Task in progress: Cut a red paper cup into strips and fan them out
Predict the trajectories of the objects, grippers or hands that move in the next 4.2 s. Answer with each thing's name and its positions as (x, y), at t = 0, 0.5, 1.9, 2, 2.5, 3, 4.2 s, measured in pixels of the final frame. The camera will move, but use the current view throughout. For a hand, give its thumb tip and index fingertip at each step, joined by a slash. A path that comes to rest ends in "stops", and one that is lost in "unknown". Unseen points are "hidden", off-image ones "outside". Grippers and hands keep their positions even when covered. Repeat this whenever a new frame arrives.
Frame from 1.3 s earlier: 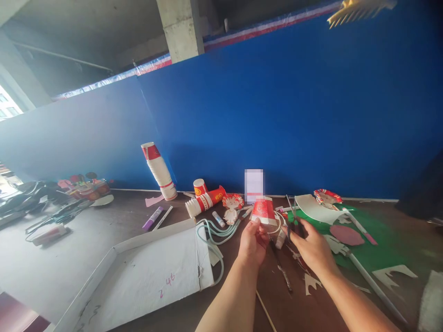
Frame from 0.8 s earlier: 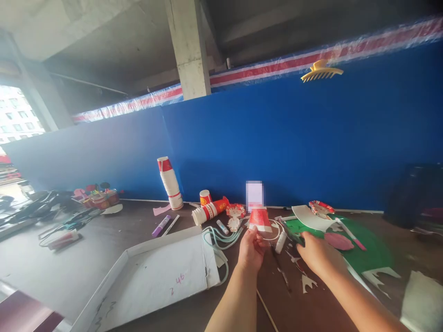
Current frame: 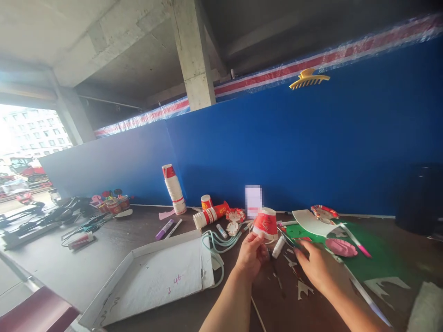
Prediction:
red paper cup cut into strips: (265, 223) (277, 231) (294, 246) (296, 247) (299, 246) (289, 254) (281, 250)
thin dark pen: (276, 276) (276, 276) (276, 276) (276, 276) (266, 284) hidden (245, 248)
left hand: (263, 233)/(262, 237) (276, 244)/(276, 247) (274, 243)/(279, 238) (270, 238)/(277, 238) (272, 275)/(274, 278) (264, 240)/(272, 251) (266, 252)/(266, 253)
right hand: (297, 248)/(294, 244) (298, 237)/(298, 237) (304, 235)/(296, 230) (305, 234)/(297, 230) (308, 235)/(302, 229) (295, 242)/(284, 243) (292, 240)/(294, 244)

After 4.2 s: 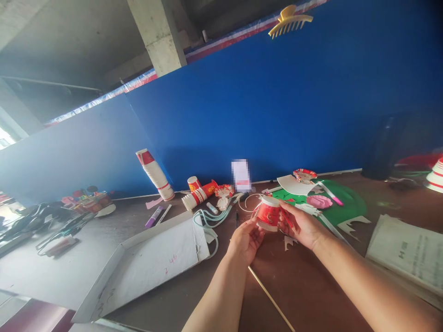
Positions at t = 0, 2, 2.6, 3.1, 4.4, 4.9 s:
red paper cup cut into strips: (269, 213) (263, 222) (262, 223) (264, 224) (265, 223) (271, 228)
left hand: (256, 217)/(256, 219) (254, 210)/(264, 218) (257, 212)/(262, 217) (256, 212)/(264, 218) (255, 210)/(260, 211) (257, 214)/(257, 219)
right hand: (278, 203)/(280, 206) (269, 210)/(263, 212) (267, 212)/(262, 211) (267, 208)/(264, 205) (268, 206)/(265, 198) (271, 213)/(271, 204)

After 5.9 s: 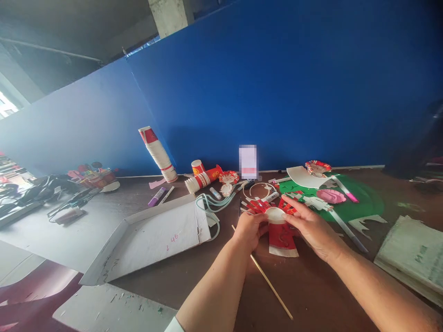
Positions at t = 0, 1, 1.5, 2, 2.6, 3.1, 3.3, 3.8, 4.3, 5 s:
red paper cup cut into strips: (278, 224) (274, 232) stops
left hand: (271, 217)/(268, 207) (269, 228)/(270, 215) (264, 224)/(238, 199) (263, 225)/(267, 220) (270, 226)/(275, 233) (270, 229)/(274, 232) (269, 229)/(273, 233) (270, 229)/(273, 234) (268, 235)/(271, 237) (263, 235)/(269, 238)
right hand: (282, 212)/(282, 195) (278, 224)/(275, 206) (282, 222)/(287, 201) (272, 231)/(270, 234) (276, 229)/(268, 234) (275, 230)/(274, 238) (275, 229)/(273, 236) (277, 230)/(275, 237) (280, 235)/(279, 240) (282, 239)/(278, 243)

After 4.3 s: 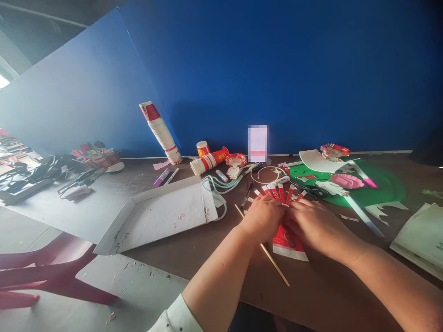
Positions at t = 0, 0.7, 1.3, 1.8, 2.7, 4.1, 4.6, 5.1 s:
right hand: (290, 217)/(288, 222) (292, 221)/(287, 225) (293, 219)/(291, 224) (295, 218)/(295, 224) (287, 220)/(285, 223) (285, 219)/(281, 214) (309, 203)/(297, 196) (300, 216)/(282, 202)

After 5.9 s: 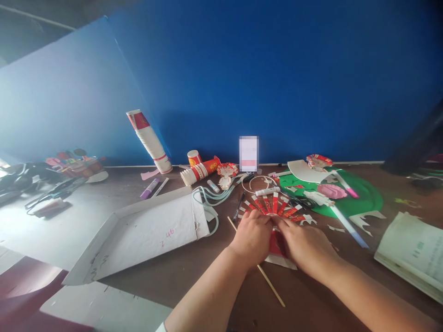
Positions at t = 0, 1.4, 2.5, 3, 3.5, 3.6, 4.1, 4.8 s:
red paper cup cut into strips: (274, 219) (281, 223) (266, 189) (276, 193) (270, 189) stops
left hand: (269, 235)/(275, 228) (285, 238)/(278, 210) (269, 190)/(274, 195) (283, 199)/(275, 196) (274, 197)/(270, 200) (274, 197)/(270, 201) (278, 200)/(273, 201) (276, 197)/(273, 200)
right hand: (290, 231)/(274, 217) (328, 205)/(313, 195) (304, 209)/(286, 200) (285, 200)/(277, 193) unknown

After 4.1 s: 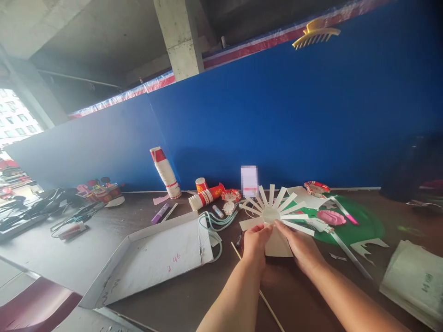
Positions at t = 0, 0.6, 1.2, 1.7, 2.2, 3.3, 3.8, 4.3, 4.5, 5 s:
left hand: (275, 225)/(272, 226) (273, 223)/(272, 225) (274, 223)/(273, 222) (259, 213)/(257, 215) (250, 208)/(254, 213) (270, 232)/(270, 228) (270, 222)/(271, 222) (266, 218)/(263, 220) (266, 218)/(264, 219) (269, 225)/(264, 228)
right hand: (277, 223)/(273, 222) (276, 221)/(272, 220) (279, 222)/(276, 223) (285, 223)/(284, 227) (287, 223)/(286, 230) (286, 222)/(287, 229) (287, 224)/(286, 228) (286, 225)/(286, 231) (286, 224)/(287, 232) (279, 228)/(279, 235)

